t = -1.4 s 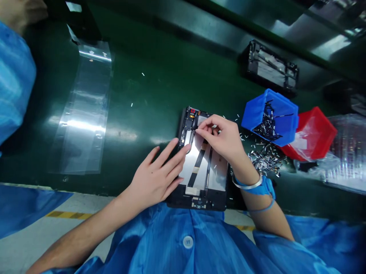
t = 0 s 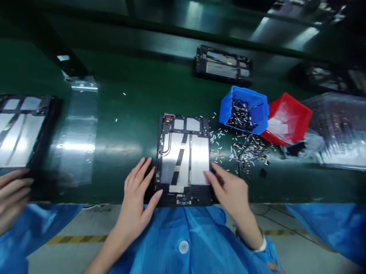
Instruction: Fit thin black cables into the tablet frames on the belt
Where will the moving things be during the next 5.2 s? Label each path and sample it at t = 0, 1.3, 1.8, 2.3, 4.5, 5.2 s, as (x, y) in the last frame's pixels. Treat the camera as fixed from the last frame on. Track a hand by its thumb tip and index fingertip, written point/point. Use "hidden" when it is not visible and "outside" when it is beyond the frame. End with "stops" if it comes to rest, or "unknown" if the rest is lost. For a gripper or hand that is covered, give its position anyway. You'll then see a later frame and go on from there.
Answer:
black tablet frame with silver panels: (184, 160) (143, 31) stops
black tablet frame with silver panels: (224, 65) (235, 43) (250, 49) (245, 56) (203, 172) (204, 169)
left hand: (157, 186)/(156, 163) (194, 49)/(189, 49) (211, 54)/(208, 60) (217, 56)/(214, 63) (133, 172)/(107, 120) (183, 173)/(178, 144)

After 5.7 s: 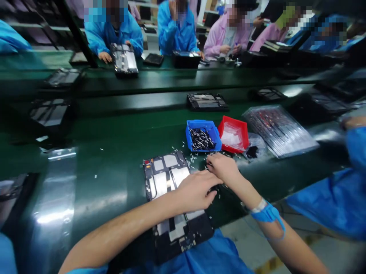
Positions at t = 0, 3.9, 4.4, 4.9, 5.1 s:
black tablet frame with silver panels: (49, 113) (130, 86) (34, 89) hidden outside
left hand: (213, 186)/(221, 182) (126, 92)/(127, 94) (114, 101)/(120, 98) outside/(142, 209) outside/(137, 219)
right hand: (210, 163)/(209, 165) (213, 194)/(210, 190) unknown

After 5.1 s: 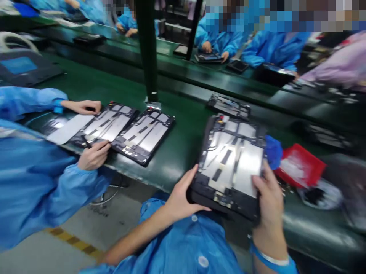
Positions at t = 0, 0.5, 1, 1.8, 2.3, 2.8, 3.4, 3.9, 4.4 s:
black tablet frame with silver panels: (232, 164) (216, 152) (216, 155) (219, 154) (217, 150) (217, 151) (218, 151) (217, 152) (224, 155)
left hand: (213, 213)/(199, 163) (196, 182)/(199, 164) (201, 171)/(205, 158) (203, 174)/(205, 161) (205, 173)/(205, 161) (206, 175)/(206, 164) (205, 174)/(209, 163) (205, 174)/(209, 162) (195, 174)/(198, 154)
right hand: (252, 172)/(260, 160) (242, 168)/(242, 164) (213, 144)/(211, 143) (209, 144)/(213, 144) (210, 143)/(214, 145) (210, 142)/(213, 144) (210, 143)/(211, 143) (220, 154)/(209, 149) (238, 175)/(241, 166)

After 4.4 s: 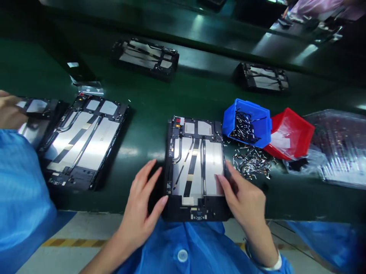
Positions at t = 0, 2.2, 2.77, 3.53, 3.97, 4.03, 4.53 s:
black tablet frame with silver panels: (196, 167) (193, 34) stops
black tablet frame with silver panels: (146, 57) hidden (191, 138) (202, 179) (210, 173) (212, 172) (225, 170)
black tablet frame with silver panels: (264, 77) (264, 77) (264, 77) (264, 77) (264, 77) (246, 53) (257, 54)
right hand: (221, 174)/(225, 158) (251, 155)/(245, 153) (237, 168)/(239, 128) (221, 169)/(221, 154) (231, 167)/(227, 154) (233, 166)/(229, 154) (239, 169)/(234, 159)

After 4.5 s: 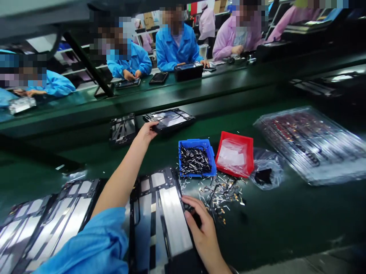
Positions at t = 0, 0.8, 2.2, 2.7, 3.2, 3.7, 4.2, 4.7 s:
black tablet frame with silver panels: (169, 119) (135, 263) (135, 240) (146, 240) (143, 245) (149, 250) stops
thin black cable: hidden hidden hidden (191, 169) (199, 167) (142, 201) (142, 208) (153, 211)
left hand: (153, 116)/(155, 117) outside/(105, 235) (123, 214)/(132, 201) (160, 210)/(169, 208) (151, 204)/(160, 200) (137, 214)/(141, 211) (142, 205)/(147, 204) (149, 213)/(161, 209)
right hand: (187, 211)/(181, 201) (157, 236)/(163, 207) (206, 196)/(205, 199) (193, 167)/(191, 171) (197, 164)/(198, 166) (139, 202)/(140, 212) (151, 205)/(137, 206) (165, 206)/(153, 209)

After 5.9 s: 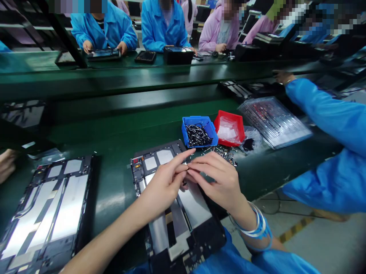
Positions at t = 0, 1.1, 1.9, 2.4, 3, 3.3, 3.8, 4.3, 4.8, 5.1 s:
thin black cable: (186, 165) (197, 189) (146, 195) (148, 195) (149, 193) (149, 195) (145, 184) stops
left hand: (188, 172)/(197, 150) (197, 193)/(197, 152) (123, 237)/(133, 217) (127, 233)/(142, 215) (133, 224)/(150, 207) (136, 222)/(150, 207) (139, 221)/(152, 207) (140, 219)/(152, 208) (138, 220)/(151, 209) (132, 220)/(151, 208)
right hand: (193, 169)/(188, 171) (198, 194)/(190, 190) (142, 196)/(150, 198) (148, 195)/(152, 198) (150, 194)/(152, 199) (151, 194)/(153, 197) (152, 177)/(148, 174) (145, 178)/(148, 180) (152, 179)/(145, 177) (158, 181)/(146, 177)

